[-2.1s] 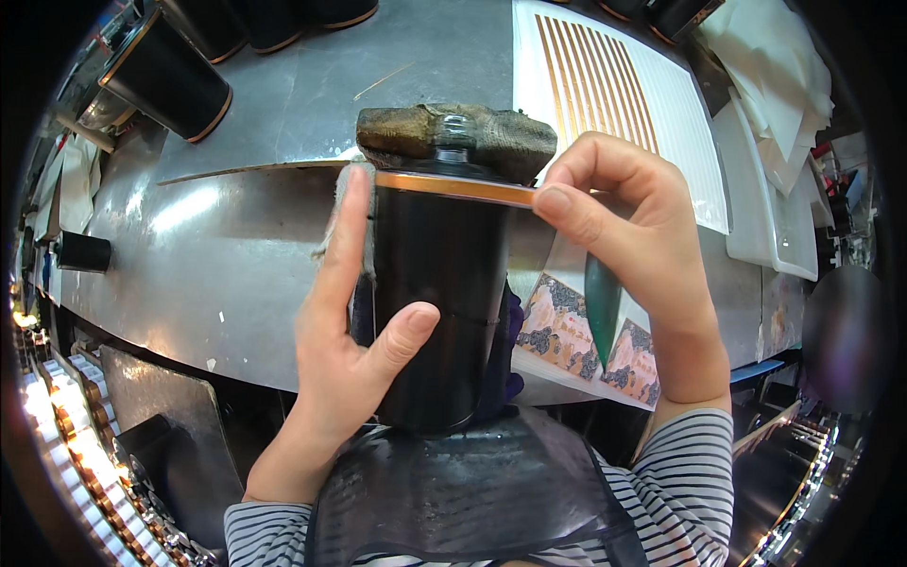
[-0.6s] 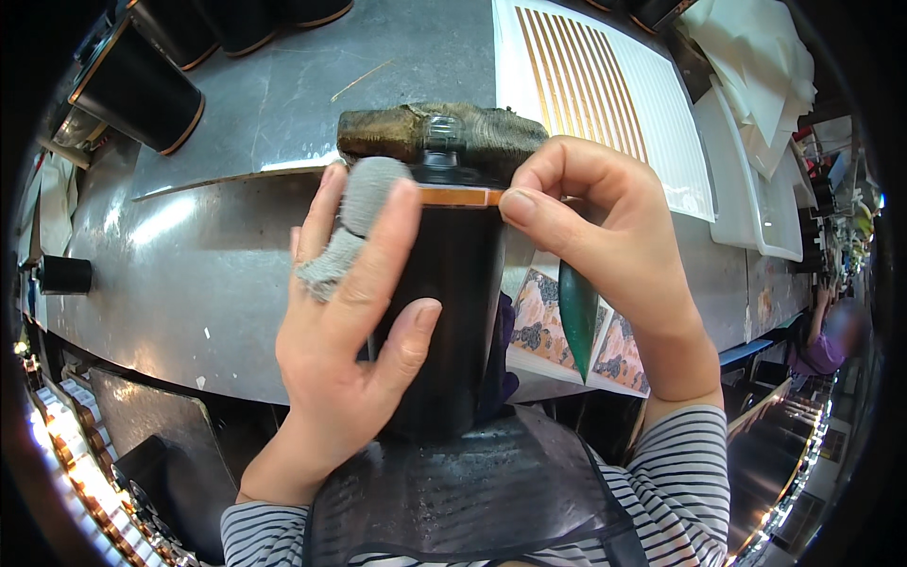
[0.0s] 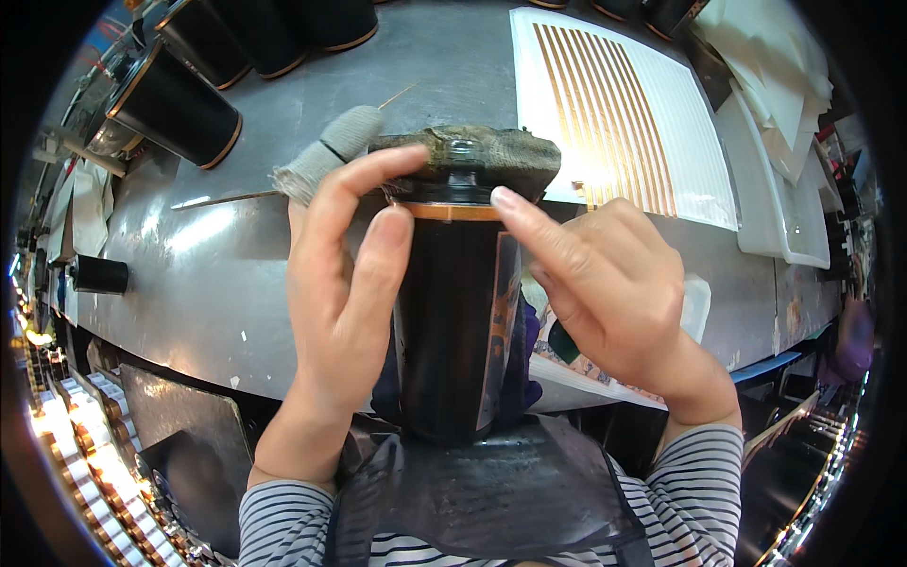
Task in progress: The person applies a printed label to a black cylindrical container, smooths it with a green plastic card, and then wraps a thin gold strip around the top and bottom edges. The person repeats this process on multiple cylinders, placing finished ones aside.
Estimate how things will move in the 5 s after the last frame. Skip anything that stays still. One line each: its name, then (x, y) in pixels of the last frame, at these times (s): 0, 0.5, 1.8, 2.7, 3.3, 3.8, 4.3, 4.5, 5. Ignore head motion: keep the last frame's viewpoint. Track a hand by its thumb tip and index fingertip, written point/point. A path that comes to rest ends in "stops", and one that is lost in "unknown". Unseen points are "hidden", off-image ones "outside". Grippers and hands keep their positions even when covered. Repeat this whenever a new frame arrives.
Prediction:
black cylindrical bottle: (453, 312) (453, 318) (482, 323) (469, 320) (446, 274) stops
green plastic card: (563, 340) (552, 323) (605, 222) (604, 290) (698, 310) (597, 495) (534, 478) (533, 472) (531, 468)
thin gold strip: (453, 213) (460, 218) (412, 213) (499, 212) (519, 219) (519, 219) hidden hidden hidden
thin gold strip: hidden hidden hidden hidden (683, 192) (623, 354) (465, 429) (464, 422) (454, 417)
left hand: (410, 215)/(409, 164) (439, 195)/(445, 197) (431, 303)/(493, 231) (423, 299)/(436, 210) (574, 399)/(604, 357) (518, 465)/(518, 461) (429, 430)/(413, 434) (427, 421)/(407, 428) (420, 413)/(389, 374)
right hand: (546, 262)/(511, 204) (565, 275)/(504, 219) (630, 232)/(632, 225) (615, 298)/(613, 265) (688, 275)/(697, 271) (557, 447)/(553, 418) (498, 429)/(510, 423) (498, 422)/(510, 416) (492, 420)/(516, 416)

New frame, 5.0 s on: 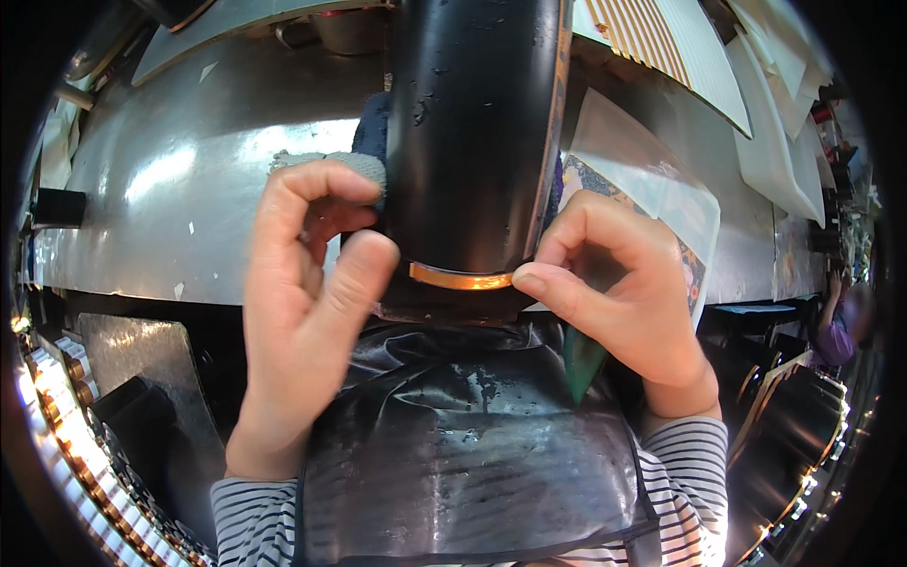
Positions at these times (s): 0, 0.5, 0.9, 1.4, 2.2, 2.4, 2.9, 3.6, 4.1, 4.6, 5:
black cylindrical bottle: (475, 128) (482, 118) (482, 130) (465, 122) (456, 126) (458, 121) (460, 126) (463, 121) (458, 114) (462, 114) (463, 106)
green plastic card: (582, 357) (584, 359) (589, 363) (591, 341) (590, 345) (607, 335) (593, 345) (592, 343) (593, 348) (613, 339) (586, 343)
thin gold strip: (462, 279) (434, 275) (444, 271) (506, 271) (489, 283) (483, 273) (479, 276) (475, 274) (452, 270) (465, 279) (443, 274)
left hand: (414, 253)/(368, 197) (448, 337)/(489, 307) (435, 335)/(468, 296) (416, 320)/(452, 284) (425, 326)/(462, 307) (481, 301)/(518, 273) (426, 328)/(447, 292) (424, 324)/(442, 281) (425, 255)/(378, 158) (474, 300)/(517, 278) (398, 298)/(380, 234)
right hand: (519, 283)/(555, 275) (524, 279)/(558, 273) (526, 273)/(565, 272) (530, 246)/(546, 265) (526, 272)/(538, 271) (554, 234)/(546, 249) (525, 261)/(532, 264) (525, 261)/(534, 263) (526, 276)/(540, 267) (555, 251)/(545, 258) (513, 277)/(536, 268)

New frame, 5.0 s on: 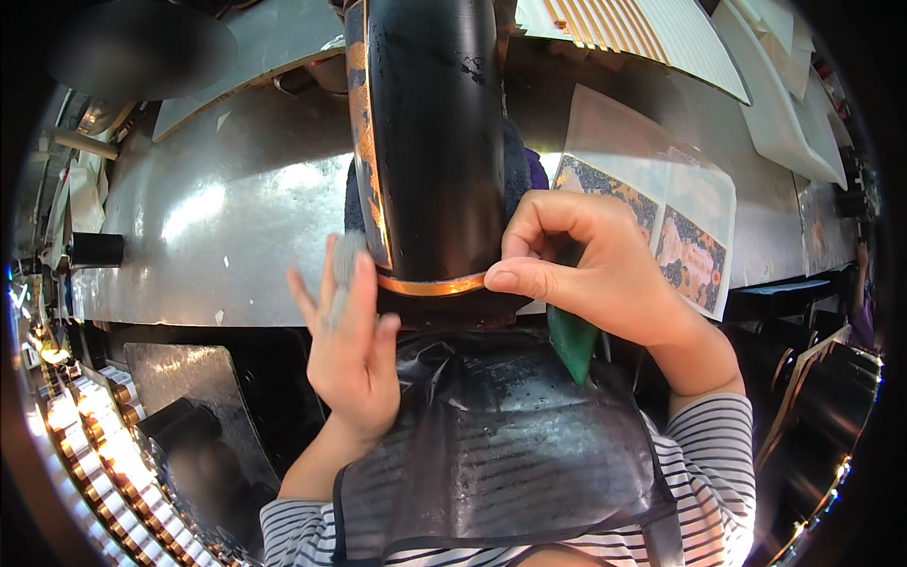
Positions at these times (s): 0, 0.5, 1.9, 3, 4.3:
green plastic card: (572, 340) (597, 344) (571, 372) (582, 357) (540, 278)
thin gold strip: (432, 286) (450, 288) (440, 292) (475, 280) (449, 281)
left hand: (400, 311)/(375, 257) (446, 275)/(399, 192) (448, 287)/(389, 195) (469, 272)/(342, 137) (442, 266)/(397, 110)
right hand: (493, 283)/(519, 273) (520, 267)/(527, 266) (501, 288)/(510, 282) (504, 283)/(515, 274) (559, 259)/(559, 221)

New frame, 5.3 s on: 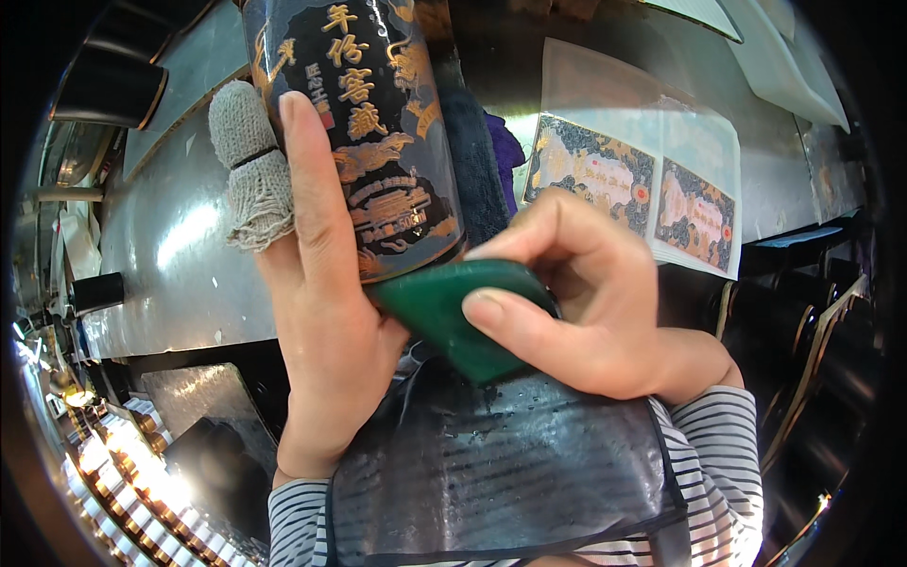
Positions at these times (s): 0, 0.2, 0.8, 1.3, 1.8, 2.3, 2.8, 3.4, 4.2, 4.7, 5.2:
black cylindrical bottle: (361, 125) (348, 145) (351, 142) (344, 144) (349, 137) (364, 130) (359, 133) (407, 161) (158, 11) stops
green plastic card: (461, 312) (515, 276) (531, 269) (523, 267) (489, 298) (544, 215) (577, 213) (669, 119) (712, 73) hidden hidden
thin gold strip: outside outside outside outside outside outside outside (377, 30) hidden hidden hidden
thin gold strip: (418, 269) (389, 295) (392, 295) (389, 296) (377, 295) (405, 284) (367, 308) (464, 293) (233, 45) (223, 53) (223, 53)
left hand: (428, 251)/(283, 120) (413, 272)/(269, 162) (411, 249)/(295, 135) (423, 297)/(267, 166) (413, 272)/(256, 159) (414, 286)/(254, 168) (418, 330)/(456, 301) outside unknown
right hand: (493, 290)/(499, 250) (525, 245)/(528, 228) (541, 243)/(545, 226) (533, 235)/(536, 223) (521, 269)/(534, 238) (555, 213)/(575, 194) (601, 250)/(616, 247) (683, 138)/(696, 117) (727, 63)/(735, 54) unknown

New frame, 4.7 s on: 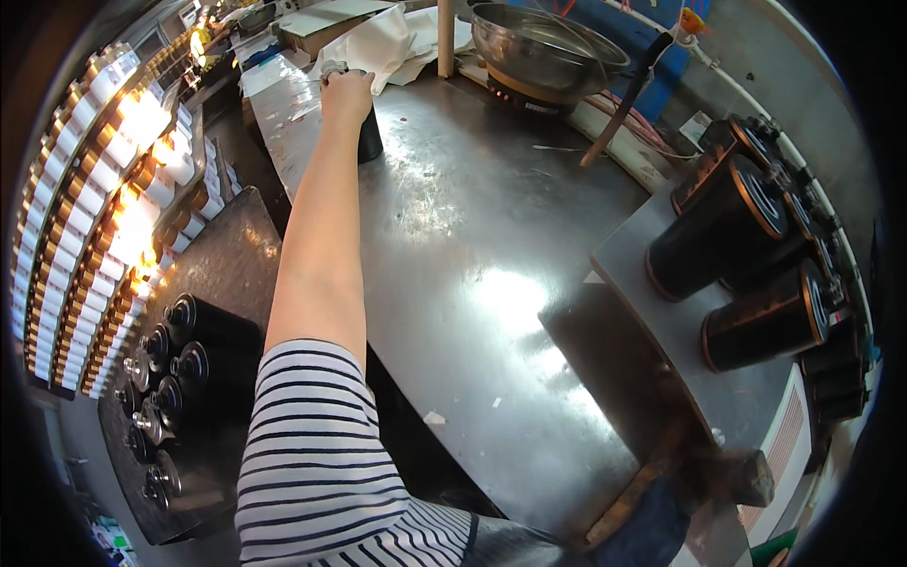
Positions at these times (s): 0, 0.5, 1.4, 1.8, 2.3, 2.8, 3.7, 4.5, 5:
black cylindrical bottle: (367, 130) (368, 123) (681, 525) (685, 526) (681, 528) (675, 515) (678, 532) (678, 532) (694, 534)
green plastic card: hidden hidden outside outside (689, 564) hidden outside outside outside
printed dragon label: hidden hidden (645, 565) (674, 535) (699, 536) outside (699, 548) (679, 528) (696, 546)
left hand: (371, 75)/(352, 61) (365, 93)/(357, 88) (764, 463)/(756, 451) (756, 473)/(770, 433) (707, 560)/(716, 456) outside (734, 493)/(718, 497) (630, 562)/(607, 554) (739, 483)/(738, 459)

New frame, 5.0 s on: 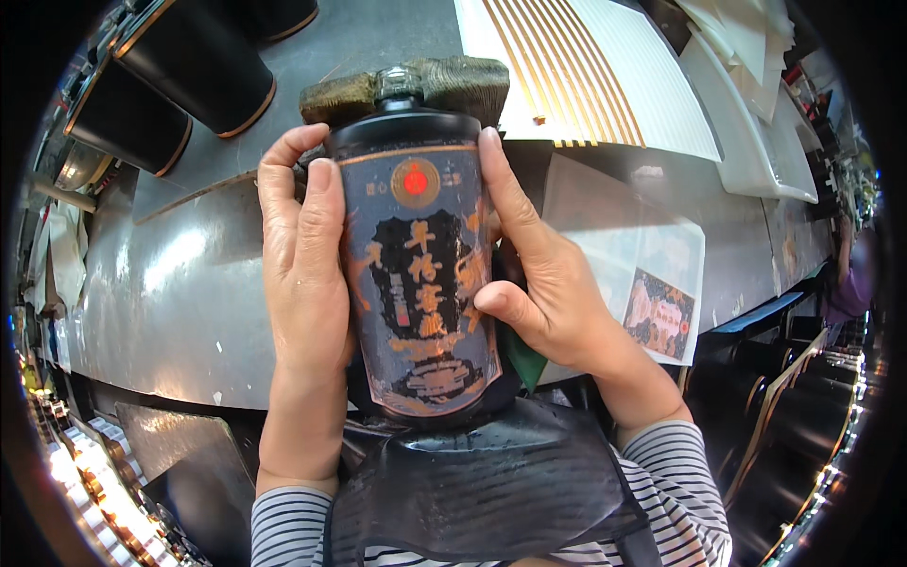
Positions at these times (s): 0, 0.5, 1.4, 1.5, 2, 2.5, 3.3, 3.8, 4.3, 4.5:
black cylindrical bottle: (418, 262) (417, 264) (415, 271) (410, 266) (412, 261) (409, 270) (368, 342) (357, 345) stops
green plastic card: (526, 360) (529, 364) (534, 356) (534, 353) (550, 353) (556, 366) (328, 218) (323, 296) (309, 284) (432, 446)
printed dragon label: (422, 279) (410, 275) (397, 288) (393, 282) (409, 275) (415, 279) (386, 345) (371, 344) stops
left hand: (311, 160)/(334, 132) (304, 243)/(309, 144) (391, 361)/(347, 149) (381, 346)/(348, 156) (365, 326)/(309, 171) (294, 184)/(326, 134) (426, 403)/(344, 257) (284, 335)/(287, 276) (299, 333)/(305, 282) (338, 367)/(308, 281)
right hand: (463, 303)/(494, 145) (487, 376)/(494, 150) (497, 387)/(495, 148) (498, 389)/(497, 151) (486, 383)/(511, 133) (472, 383)/(474, 156) (416, 214)/(337, 186) (400, 347)/(358, 300) (415, 339)/(388, 263) (464, 442)/(447, 404)

